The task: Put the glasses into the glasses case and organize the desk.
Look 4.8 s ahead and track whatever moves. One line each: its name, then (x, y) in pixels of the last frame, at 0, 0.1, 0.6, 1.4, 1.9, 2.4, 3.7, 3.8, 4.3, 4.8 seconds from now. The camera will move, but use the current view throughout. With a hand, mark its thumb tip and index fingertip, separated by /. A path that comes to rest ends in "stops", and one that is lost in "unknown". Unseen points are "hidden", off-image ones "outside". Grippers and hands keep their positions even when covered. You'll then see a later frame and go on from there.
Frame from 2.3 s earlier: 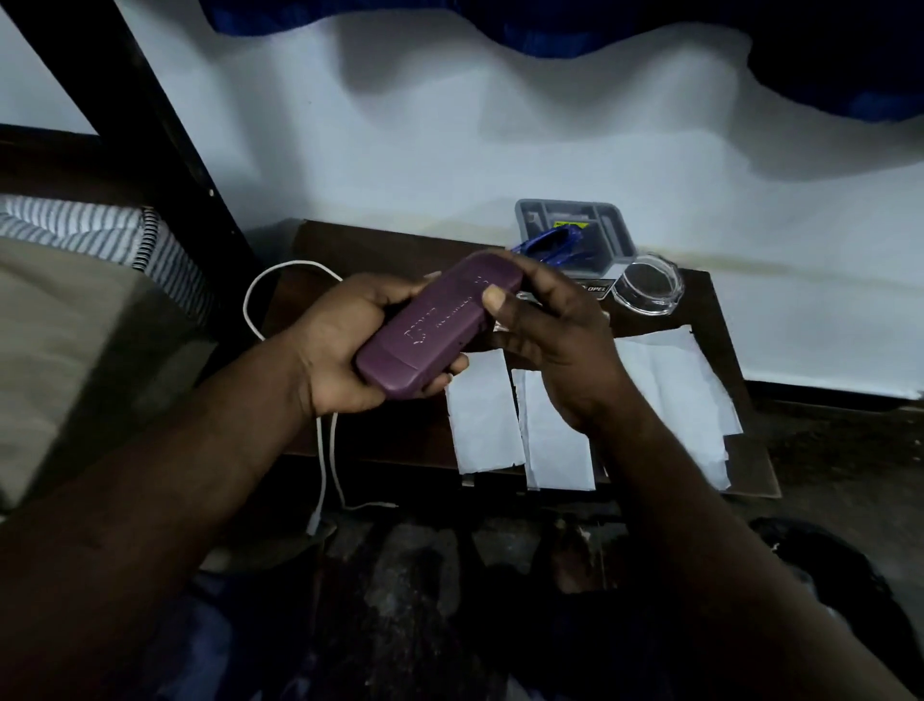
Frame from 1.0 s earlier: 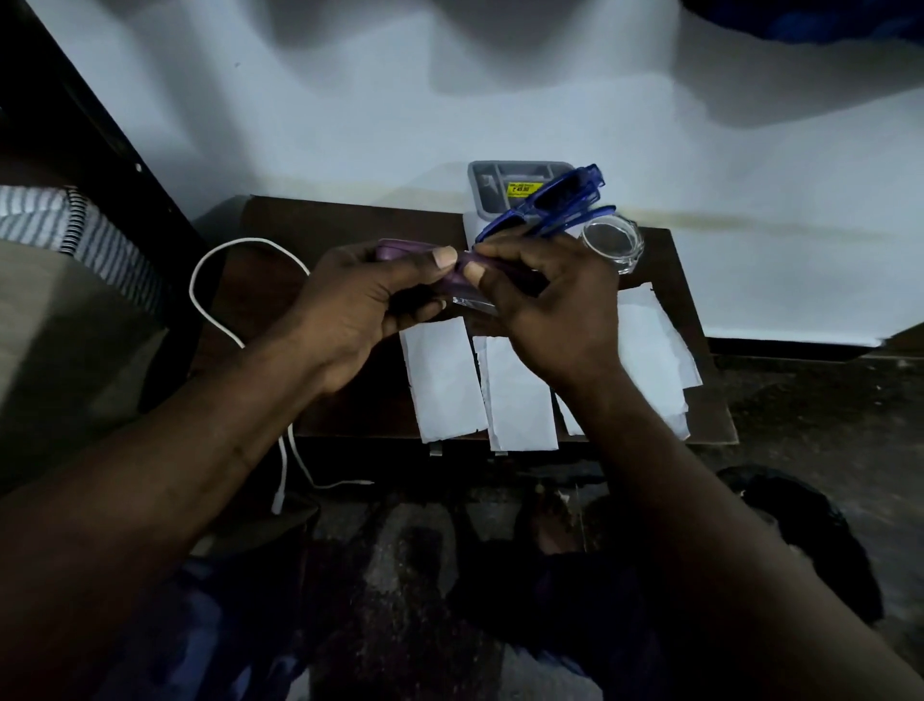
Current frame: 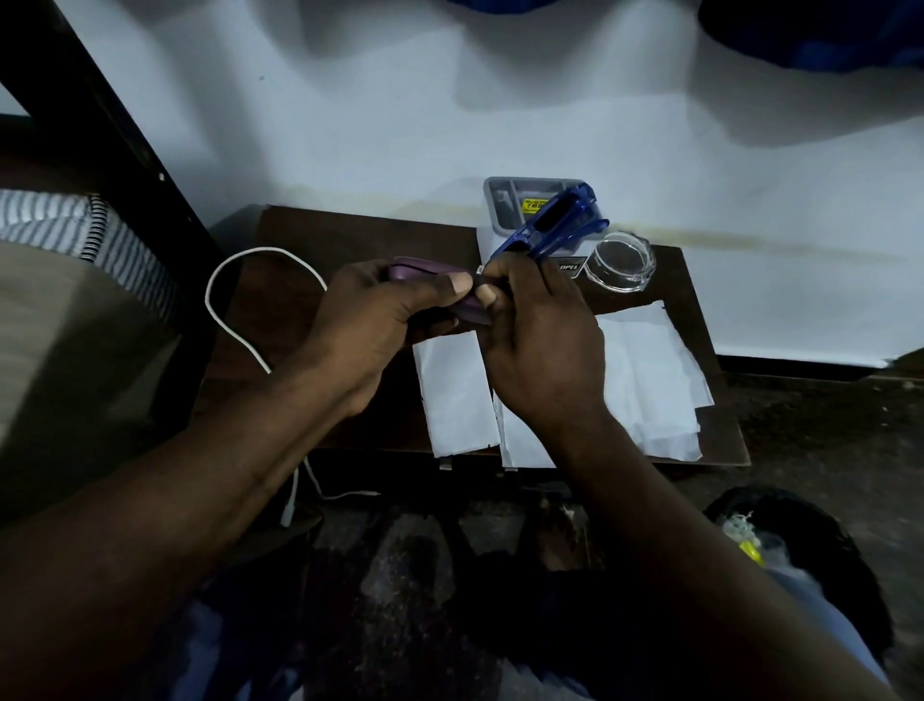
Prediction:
purple glasses case: (462, 293) (460, 291) (483, 312) (448, 294) (450, 287) (453, 289) (447, 293) (449, 293) (432, 274) (427, 270)
blue glasses: (553, 225) (554, 229) (594, 217) (515, 225) (433, 313) (425, 321) hidden hidden hidden hidden
left hand: (457, 283)/(457, 276) (467, 302)/(462, 286) (444, 354)/(470, 300) (394, 275)/(412, 285) (380, 253)/(413, 286) (387, 256)/(410, 291) (357, 216)/(418, 265) (424, 263)/(429, 272) (411, 270)/(403, 261) (403, 309)/(382, 260)
right hand: (495, 294)/(492, 276) (501, 298)/(498, 278) (527, 253)/(528, 261) (517, 273)/(548, 174) (474, 323)/(460, 309) (469, 334)/(447, 317) (515, 260)/(505, 272) (496, 282)/(503, 274) (470, 275)/(488, 261) (467, 275)/(489, 256)

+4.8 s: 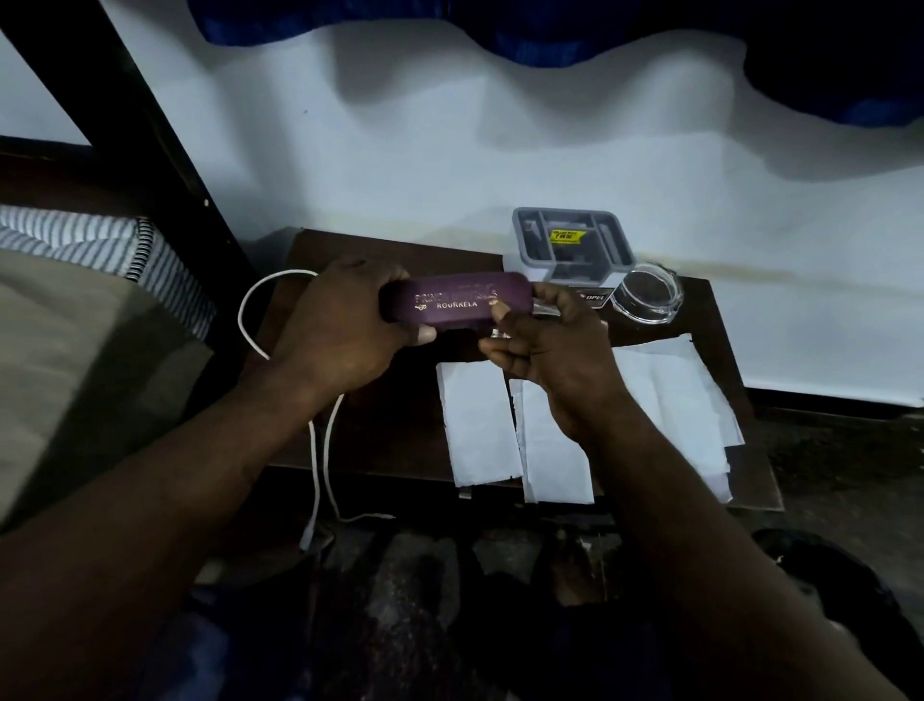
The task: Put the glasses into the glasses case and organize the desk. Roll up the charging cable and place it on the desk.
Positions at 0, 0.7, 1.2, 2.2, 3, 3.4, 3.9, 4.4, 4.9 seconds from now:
purple glasses case: (456, 299) (452, 282) (458, 268) (467, 266) (460, 265) (463, 265) (484, 268) (440, 265) (440, 265)
left hand: (431, 337)/(412, 288) (440, 303)/(422, 263) (444, 295)/(425, 250) (438, 272)/(458, 239) (429, 277)/(438, 242) (427, 277)/(438, 241) (462, 294)/(486, 240) (475, 393)/(499, 322) (372, 480)/(379, 408)
right hand: (496, 306)/(517, 287) (516, 300)/(523, 292) (547, 283)/(549, 266) (561, 272)/(565, 264) (560, 268)/(562, 258) (559, 266)/(566, 252) (556, 289)/(565, 268) (498, 409)/(508, 360) (404, 472)/(411, 402)

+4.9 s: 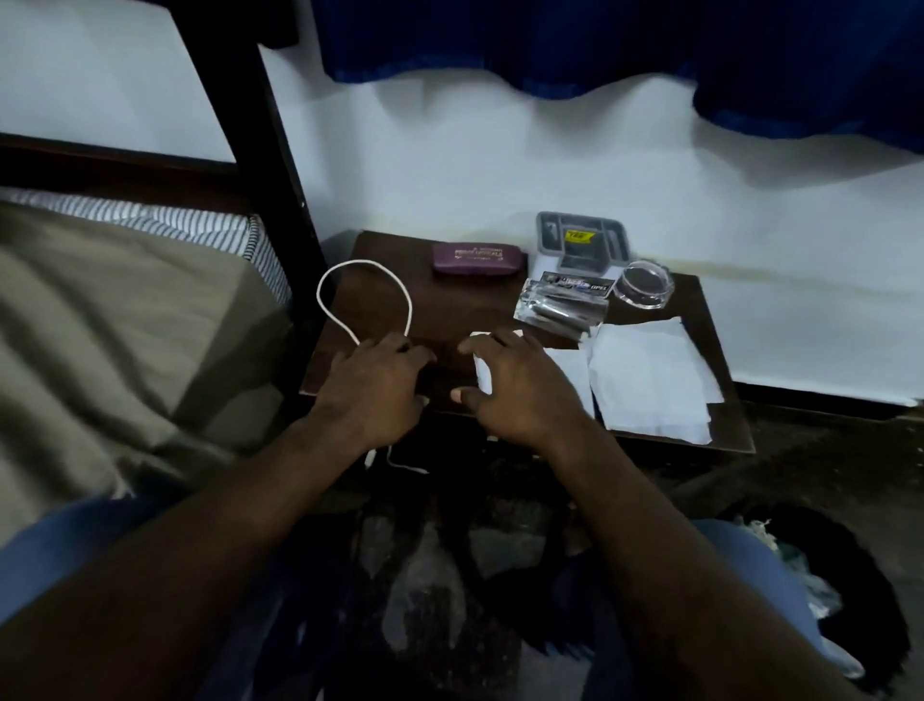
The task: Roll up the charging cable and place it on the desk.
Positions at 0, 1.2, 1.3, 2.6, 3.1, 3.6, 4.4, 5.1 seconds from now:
white charging cable: (346, 263) (346, 263) (351, 263) (333, 268) (327, 267) (339, 277) (445, 311) (469, 284)
left hand: (431, 399)/(436, 350) (412, 360)/(411, 343) (416, 360)/(416, 346) (420, 280)/(416, 277) (428, 252)/(420, 253) (445, 304)/(450, 310) (421, 265)/(426, 255) (459, 300)/(458, 320)
right hand: (456, 393)/(460, 345) (440, 384)/(445, 345) (438, 384)/(444, 346) (456, 276)/(441, 280) (469, 265)/(453, 285) (485, 223)/(489, 193) (435, 253)/(422, 273) (514, 206)/(499, 204)

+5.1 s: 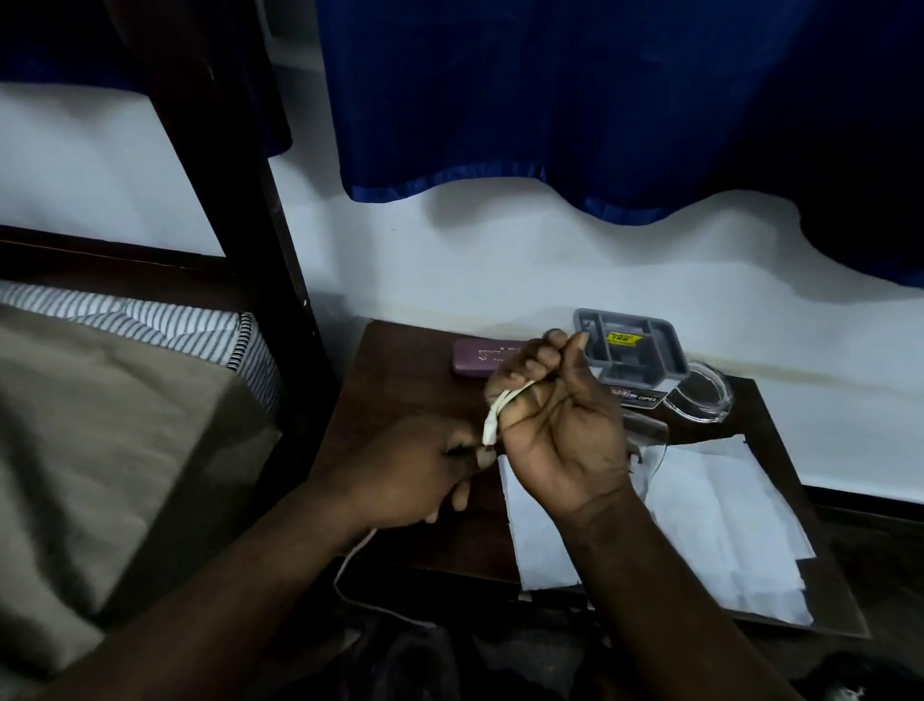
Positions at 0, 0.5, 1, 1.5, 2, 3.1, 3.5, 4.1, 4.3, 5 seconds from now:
white charging cable: (498, 408) (493, 401) (478, 417) (480, 422) (506, 389) (457, 452) (488, 395) (461, 392) (461, 385) (474, 392)
left hand: (492, 447)/(491, 477) (486, 446)/(482, 445) (474, 397)/(483, 425) (463, 367)/(464, 396) (464, 421)/(491, 433) (459, 391)/(456, 387) (457, 357)/(482, 395) (432, 357)/(453, 369) (427, 359)/(449, 378) (433, 382)/(460, 392)
right hand: (566, 337)/(551, 340) (489, 359)/(467, 367) (481, 352)/(491, 439) (502, 343)/(508, 403) (549, 348)/(545, 361) (476, 363)/(450, 444) (533, 346)/(526, 377) (497, 357)/(469, 393) (480, 376)/(463, 393) (492, 377)/(485, 380)

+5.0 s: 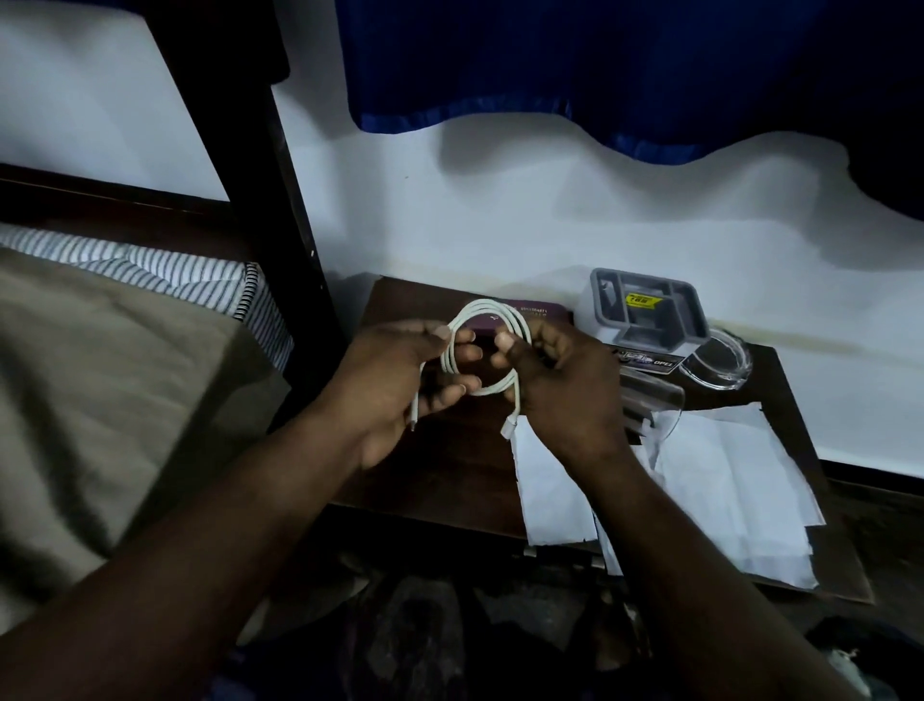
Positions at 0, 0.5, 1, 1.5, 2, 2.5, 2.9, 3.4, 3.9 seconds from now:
white charging cable: (487, 347) (495, 344) (505, 339) (475, 347) (493, 339) (524, 336) (524, 340) (488, 345) (460, 347)
left hand: (445, 335)/(473, 346) (454, 321)/(444, 343) (476, 349)/(482, 352) (460, 338)/(443, 347) (462, 330)/(475, 339) (466, 335)/(468, 357) (484, 361)/(501, 381) (483, 347)/(467, 358) (445, 348)/(430, 335)
right hand: (506, 332)/(498, 334) (523, 321)/(508, 329) (526, 323)/(516, 341) (500, 336)/(479, 338) (525, 326)/(508, 333) (553, 322)/(535, 331) (551, 321)/(536, 342) (518, 326)/(504, 341) (500, 336)/(477, 339)

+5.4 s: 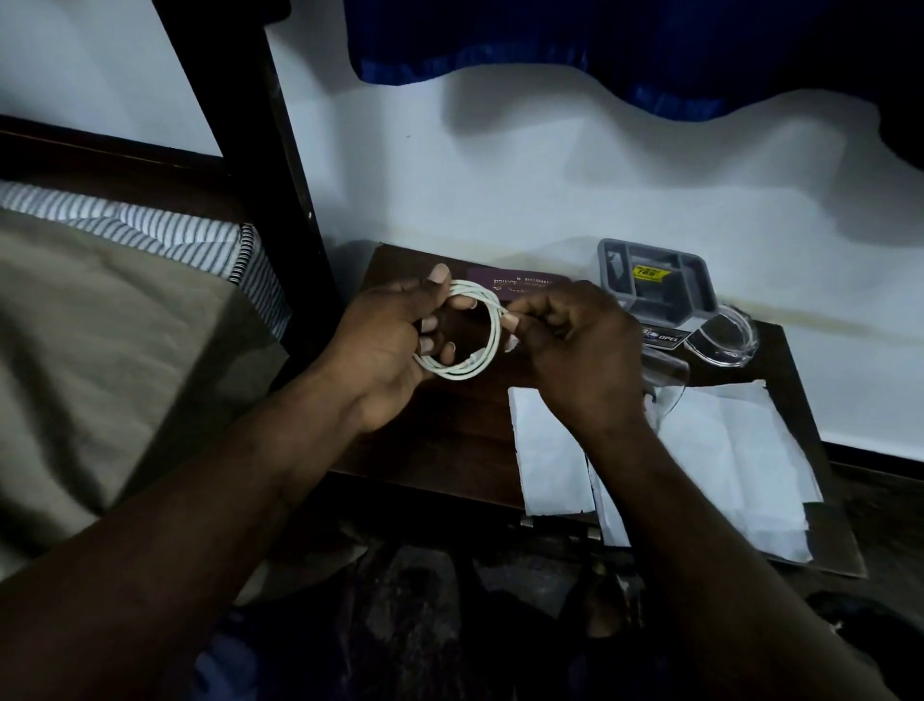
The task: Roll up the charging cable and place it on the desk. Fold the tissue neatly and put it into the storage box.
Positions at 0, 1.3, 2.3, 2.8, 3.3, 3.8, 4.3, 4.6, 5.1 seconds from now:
white charging cable: (461, 330) (465, 326) (417, 292) (425, 297) (418, 278) stops
left hand: (451, 267)/(467, 300) (437, 282)/(447, 293) (405, 308)/(401, 297) (424, 321)/(412, 292) (436, 318)/(403, 280) (445, 324)/(413, 278) (518, 348)/(517, 309) (562, 372)/(568, 361) (624, 410)/(630, 398)
right hand: (517, 319)/(509, 315) (489, 327)/(505, 322) (480, 324)/(491, 321) (460, 340)/(471, 333) (473, 349)/(484, 342) (479, 348)/(491, 341) (527, 364)/(523, 343) (580, 401)/(560, 373) (655, 436)/(647, 419)

